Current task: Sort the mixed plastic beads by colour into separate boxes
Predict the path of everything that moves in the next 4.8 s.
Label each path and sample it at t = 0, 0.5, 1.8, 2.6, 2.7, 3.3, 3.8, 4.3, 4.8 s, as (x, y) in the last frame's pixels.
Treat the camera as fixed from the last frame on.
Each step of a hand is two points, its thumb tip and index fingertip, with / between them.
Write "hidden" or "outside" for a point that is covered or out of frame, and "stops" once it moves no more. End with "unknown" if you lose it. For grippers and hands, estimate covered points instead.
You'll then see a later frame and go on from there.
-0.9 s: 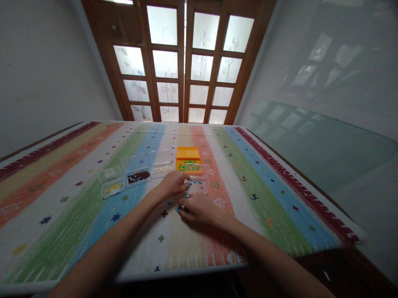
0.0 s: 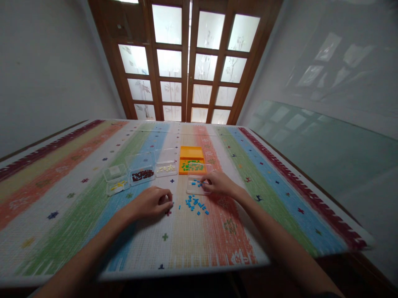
left hand: (172, 204)/(170, 206) (182, 190)/(183, 191) (184, 204)/(188, 205) (183, 209)/(188, 206) (182, 208)/(185, 205) (178, 213)/(184, 208) (176, 211)/(183, 204) (180, 207)/(183, 209) (180, 207)/(181, 208)
right hand: (205, 186)/(201, 186) (210, 186)/(206, 187) (208, 215)/(204, 206) (207, 215)/(203, 212) (206, 215)/(203, 213) (206, 217)/(202, 213) (208, 216)/(203, 211) (213, 207)/(207, 206) (209, 208)/(203, 206)

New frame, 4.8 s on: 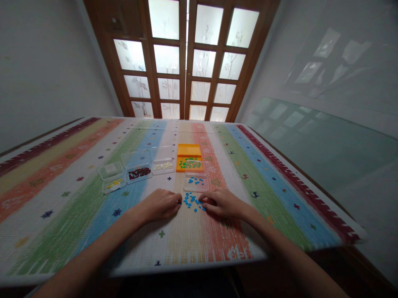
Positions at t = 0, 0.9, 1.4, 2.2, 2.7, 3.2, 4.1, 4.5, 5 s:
left hand: (177, 205)/(178, 205) (177, 204)/(179, 205) (178, 204)/(176, 202) (191, 183)/(191, 183) (188, 184)/(190, 185) (186, 178)/(191, 180) (178, 192)/(184, 193) (181, 197)/(187, 197) (179, 198)/(184, 200)
right hand: (206, 205)/(200, 203) (207, 206)/(201, 206) (208, 205)/(202, 206) (208, 206)/(203, 204) (208, 204)/(203, 204) (208, 203)/(205, 201) (203, 186)/(200, 185) (205, 184)/(201, 183) (199, 197)/(194, 199)

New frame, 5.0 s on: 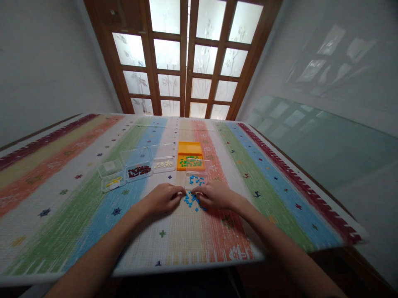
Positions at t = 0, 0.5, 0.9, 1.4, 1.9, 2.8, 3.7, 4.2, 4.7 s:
right hand: (200, 196)/(195, 198) (199, 196)/(195, 197) (199, 197)/(192, 196) (203, 198)/(202, 201) (206, 204)/(206, 207) (206, 198)/(205, 200) (208, 180)/(206, 181) (199, 197)/(197, 198) (199, 197)/(196, 199)

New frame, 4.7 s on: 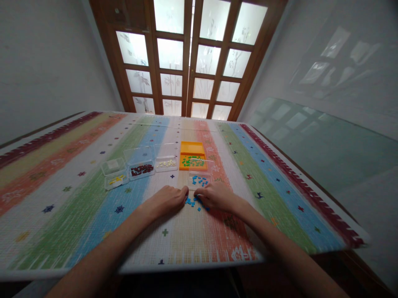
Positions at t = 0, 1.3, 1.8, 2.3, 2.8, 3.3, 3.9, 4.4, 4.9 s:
left hand: (184, 196)/(181, 196) (197, 181)/(196, 181) (197, 181)/(197, 182) (194, 177)/(195, 182) (196, 178)/(197, 181) (198, 178)/(198, 180) (198, 178)/(198, 181) (197, 179)/(199, 180) (191, 173)/(195, 173)
right hand: (201, 197)/(198, 199) (210, 202)/(208, 202) (209, 202)/(208, 202) (207, 201)/(206, 202) (207, 201)/(206, 202) (211, 179)/(209, 179) (208, 179)/(206, 179) (212, 178)/(208, 178) (213, 179)/(209, 181)

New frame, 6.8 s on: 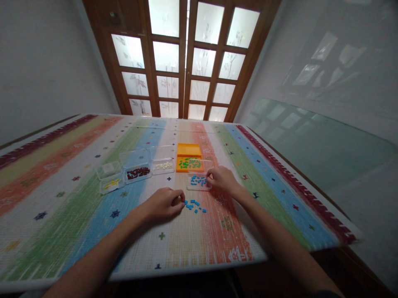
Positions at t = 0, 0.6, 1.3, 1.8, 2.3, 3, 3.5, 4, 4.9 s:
small blue bead: hidden hidden hidden hidden hidden hidden (201, 210) (209, 184) hidden
left hand: (182, 205)/(182, 206) (177, 200)/(180, 202) (182, 186)/(183, 188) (189, 178)/(190, 178) (188, 178)/(188, 179) (188, 177)/(192, 177) (190, 201)/(192, 204) stops
right hand: (210, 178)/(208, 179) (211, 180)/(206, 182) (191, 202)/(190, 203) (208, 184)/(206, 184) (209, 184)/(206, 185) (211, 203)/(208, 204) (205, 213)/(202, 212) (210, 184)/(208, 184) (208, 198)/(205, 199)

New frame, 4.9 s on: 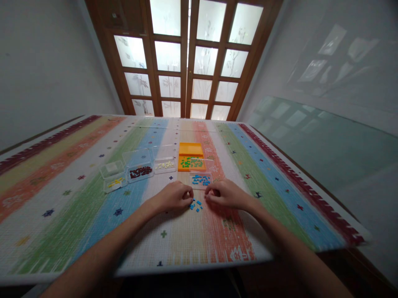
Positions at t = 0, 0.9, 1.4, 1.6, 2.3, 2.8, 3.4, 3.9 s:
small blue bead: hidden (199, 202) (205, 184) (202, 182) (201, 183) hidden hidden hidden
small blue bead: hidden (189, 205) (189, 205) (189, 205) (189, 205) (189, 190) (192, 177) hidden
left hand: (189, 200)/(191, 202) (195, 183)/(198, 184) (195, 177)/(195, 179) (189, 193)/(189, 194) (186, 205)/(189, 209) (186, 190)/(188, 191) (189, 179)/(190, 179) (189, 178)/(192, 178)
right hand: (209, 197)/(207, 198) (204, 203)/(202, 205) (209, 187)/(206, 187) (206, 184)/(203, 185) (204, 185)/(201, 185) (205, 207)/(200, 210) (208, 211)/(201, 211) (209, 211)/(202, 211)

